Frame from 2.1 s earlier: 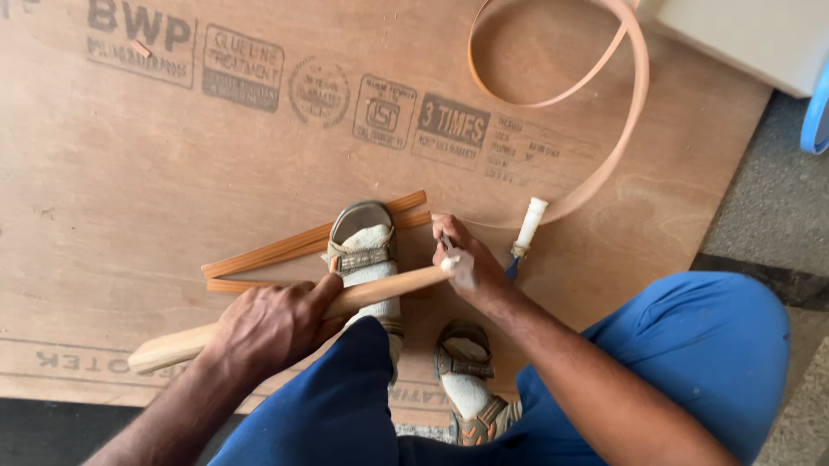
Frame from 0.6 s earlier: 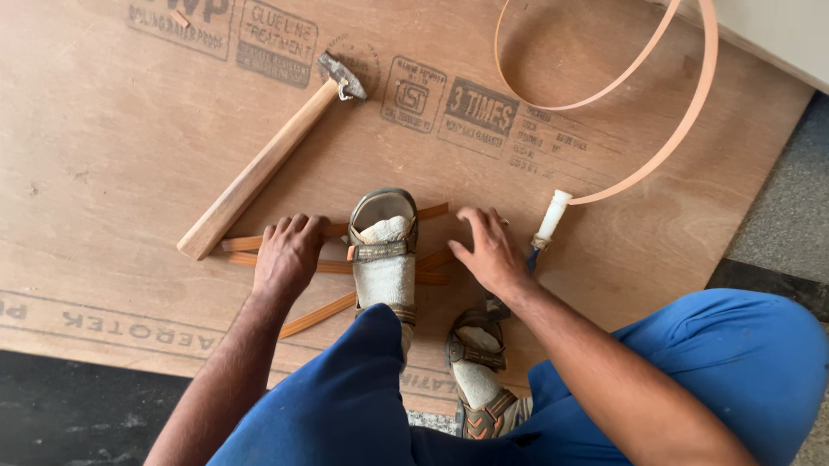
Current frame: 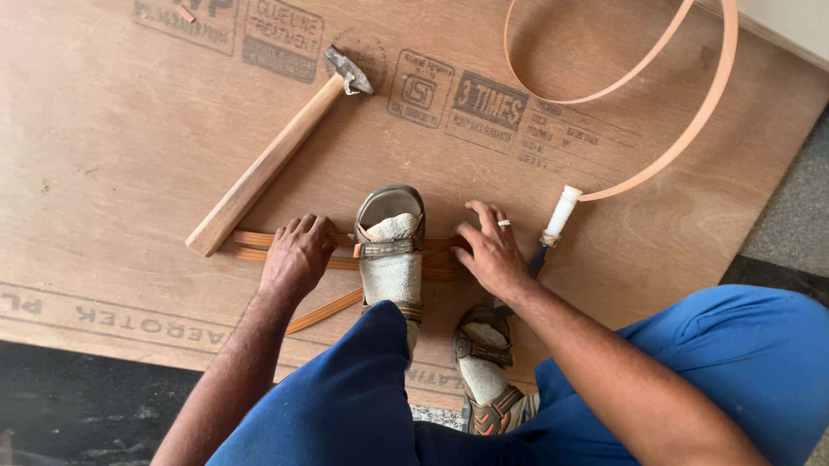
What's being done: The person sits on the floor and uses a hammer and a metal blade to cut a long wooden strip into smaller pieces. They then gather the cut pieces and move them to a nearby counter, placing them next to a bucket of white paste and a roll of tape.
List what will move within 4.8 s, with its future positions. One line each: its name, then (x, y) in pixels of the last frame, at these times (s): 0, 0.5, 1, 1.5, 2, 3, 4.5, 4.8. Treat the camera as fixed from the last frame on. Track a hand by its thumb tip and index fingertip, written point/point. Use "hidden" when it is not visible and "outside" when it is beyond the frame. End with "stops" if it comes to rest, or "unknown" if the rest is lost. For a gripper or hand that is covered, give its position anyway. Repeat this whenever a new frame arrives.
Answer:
long curling wood-grain strip: (719, 85) (719, 85) (720, 81) (697, 52) hidden (566, 74) (657, 51) (576, 54)
short wood-grain strip: (345, 241) (343, 241) (343, 240) (346, 240) (346, 240) (346, 240) (411, 224) (432, 185)
left hand: (334, 245)/(326, 230) (334, 244)/(326, 235) (330, 230)/(325, 227) (376, 208)/(363, 200) (332, 263)/(350, 284) (325, 238)/(309, 209) (387, 202)/(391, 200) (419, 158)/(418, 159)
right hand: (457, 254)/(462, 233) (455, 245)/(459, 232) (619, 206)/(610, 189) (544, 210)/(516, 205) (533, 143)/(545, 139) (469, 172)/(472, 189) (483, 142)/(474, 156) (448, 171)/(441, 191)

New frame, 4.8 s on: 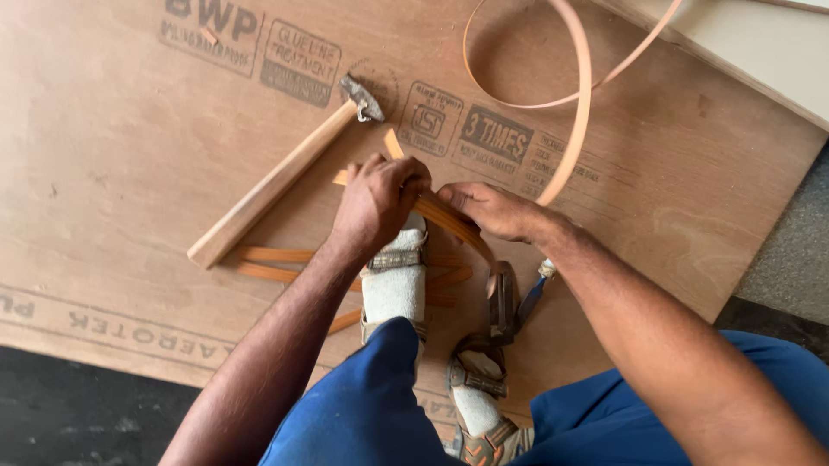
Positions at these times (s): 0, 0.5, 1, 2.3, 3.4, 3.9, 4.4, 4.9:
long curling wood-grain strip: (583, 110) (563, 117) (564, 116) (550, 114) (594, 124) (571, 129) (539, 130) (589, 125)
short wood-grain strip: (434, 211) (421, 200) (417, 187) (425, 189) (356, 183) (337, 198) (345, 197) (388, 186)
left hand: (422, 184)/(421, 185) (365, 167)/(387, 182) (382, 151)/(391, 146) (378, 142)/(394, 134) (230, 173)/(235, 165) (223, 173)/(230, 168) (242, 163)/(248, 155) (306, 180)/(309, 174)
right hand: (450, 198)/(441, 216) (435, 222)/(434, 239) (423, 195)/(408, 192) (435, 210)/(428, 209) (515, 190)/(525, 193) (470, 224)/(458, 193) (435, 234)/(442, 223) (482, 202)/(493, 208)

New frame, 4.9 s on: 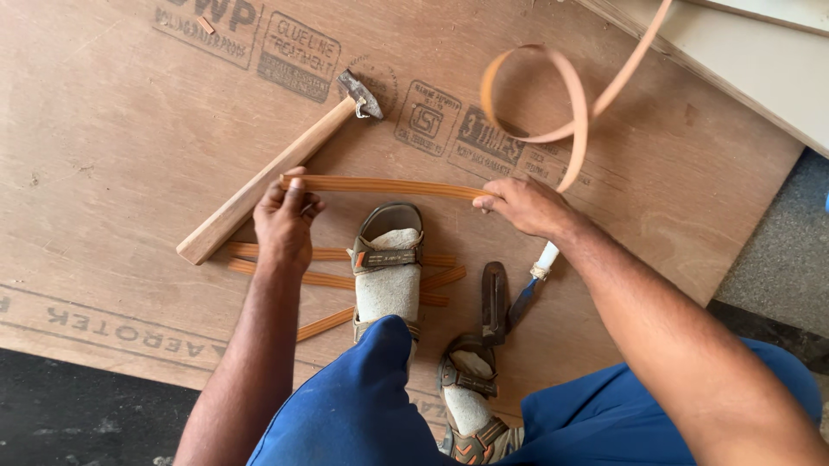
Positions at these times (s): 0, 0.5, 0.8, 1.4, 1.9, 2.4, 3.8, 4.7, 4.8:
long curling wood-grain strip: (580, 129) (593, 132) (593, 132) (592, 131) (594, 141) (588, 146) (603, 208) (592, 145) (588, 152)
short wood-grain strip: (382, 185) (391, 191) (380, 202) (382, 221) (370, 229) stops
left hand: (298, 177)/(301, 170) (322, 189)/(306, 182) (311, 206)/(296, 202) (296, 228)/(279, 226) (283, 233)/(266, 233) (281, 242)/(259, 231) (280, 243)/(262, 232) (277, 239)/(260, 228) (276, 234)/(260, 229)
right hand: (474, 203)/(485, 209) (477, 198)/(494, 211) (465, 203)/(479, 212) (494, 218)/(502, 225) (478, 218)/(484, 222) (548, 222)/(571, 224) outside/(823, 114) (469, 240)/(480, 201) (480, 232)/(500, 203)

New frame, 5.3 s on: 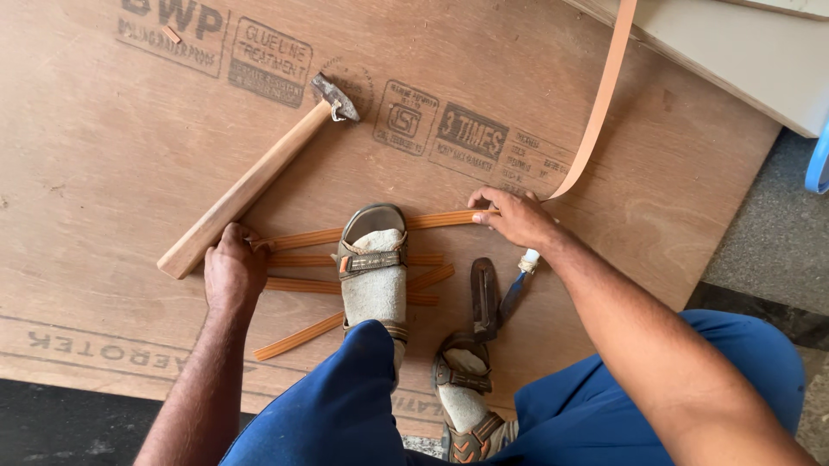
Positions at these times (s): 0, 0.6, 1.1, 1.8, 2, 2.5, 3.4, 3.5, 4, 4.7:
chisel with white handle: (526, 267) (526, 267) (526, 267) (526, 267) (526, 267) (527, 263) (566, 221) (564, 221) (539, 239) (536, 238)
long curling wood-grain strip: (584, 153) (602, 147) (601, 148) (603, 154) (609, 150) (599, 146) stops
left hand: (270, 244)/(252, 237) (270, 252)/(249, 245) (269, 245)/(258, 244) (344, 246)/(342, 221) (443, 276)/(452, 227) (438, 265)/(455, 221) stops
right hand: (475, 219)/(475, 206) (479, 216)/(490, 208) (478, 214)/(490, 206) (466, 218)/(484, 205) (467, 214)/(490, 193) (522, 225)/(551, 221) (568, 230)/(578, 219) (566, 231)/(575, 221) (523, 261)/(522, 254) (524, 258)/(524, 252)

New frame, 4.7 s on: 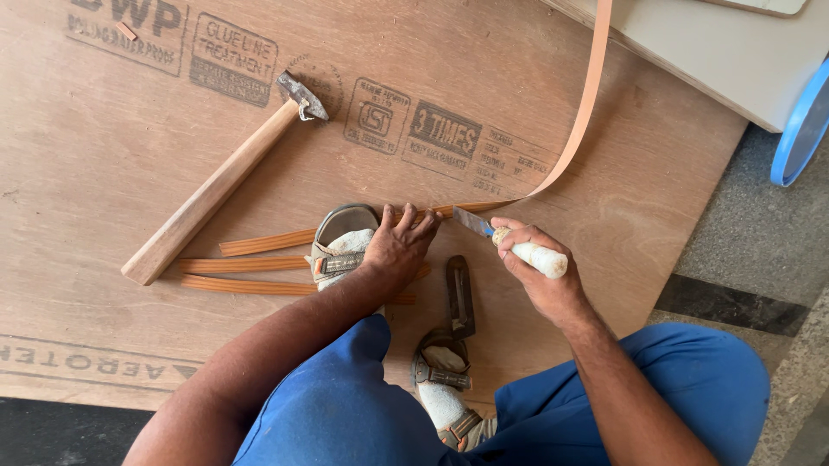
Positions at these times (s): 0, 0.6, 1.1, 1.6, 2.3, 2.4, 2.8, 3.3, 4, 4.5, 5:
hammer with wooden handle: (223, 180) (223, 180) (223, 180) (223, 180) (345, 242) (358, 261) (342, 260) (346, 261) (289, 153) stops
chisel with white handle: (505, 238) (498, 243) (497, 236) (487, 235) (491, 240) (484, 229) (464, 228) (444, 218) (482, 191) (510, 199) (510, 199)
long curling wood-grain strip: (570, 149) (571, 146) (572, 145) (574, 144) (574, 144) (574, 144) (574, 144) (574, 144) hidden hidden (558, 44)
short wood-grain strip: (334, 233) (334, 231) (333, 231) (442, 238) stops
left hand: (414, 263)/(438, 216) (416, 264)/(439, 218) (412, 266)/(439, 219) (375, 209)/(374, 171) (319, 268)/(314, 227) (334, 279)/(334, 237) (322, 271)/(324, 235) (312, 271)/(299, 242) (283, 166)/(265, 137) (302, 194)/(291, 159) (343, 165)/(349, 161)
right hand: (502, 254)/(502, 249) (491, 259)/(491, 250) (493, 251)/(493, 243) (477, 244)/(476, 234) (458, 247)/(459, 229) (453, 249)/(454, 222) (440, 244)/(439, 221) (433, 230)/(431, 217) (468, 203)/(487, 188) (462, 58)/(488, 18) (449, 117)/(441, 114)

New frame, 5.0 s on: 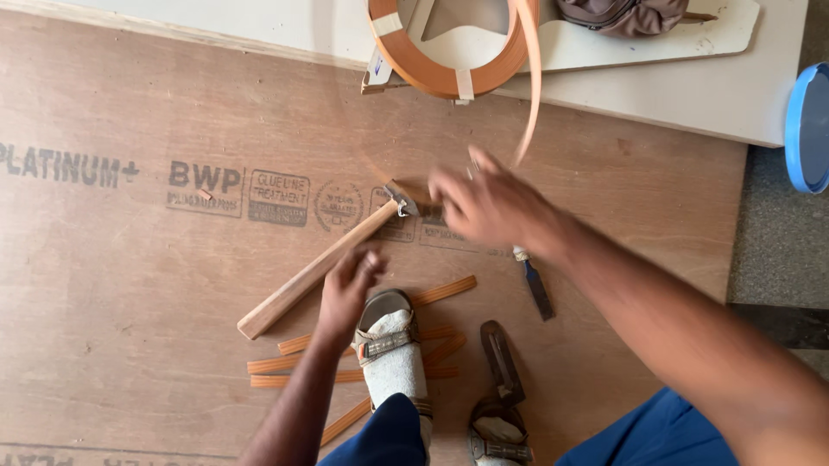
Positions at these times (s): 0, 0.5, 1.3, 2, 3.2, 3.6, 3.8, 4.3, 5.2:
long curling wood-grain strip: (530, 123) (572, 172) (597, 215) (595, 206) (566, 228) (550, 232) (554, 231) (537, 236) (542, 227)
short wood-grain strip: (376, 312) (376, 312) (379, 312) (374, 286) (419, 285) (422, 287) (412, 275) stops
short wood-grain strip: (376, 315) (376, 315) (379, 315) (371, 290) (306, 349) stops
left hand: (373, 256)/(379, 251) (288, 238)/(317, 247) (344, 333)/(336, 311) (312, 322)/(312, 319) (405, 291)/(403, 272) (402, 282)/(416, 261) (380, 256)/(383, 244) (373, 263)/(385, 248) (366, 241)/(390, 235)
right hand: (455, 198)/(447, 197) (547, 232)/(540, 225) (503, 248)/(495, 238) (494, 237)/(486, 226) (452, 315)/(462, 316) (450, 310)/(463, 330) (449, 305)/(466, 328) (461, 313)/(462, 322) (469, 309)/(469, 314)

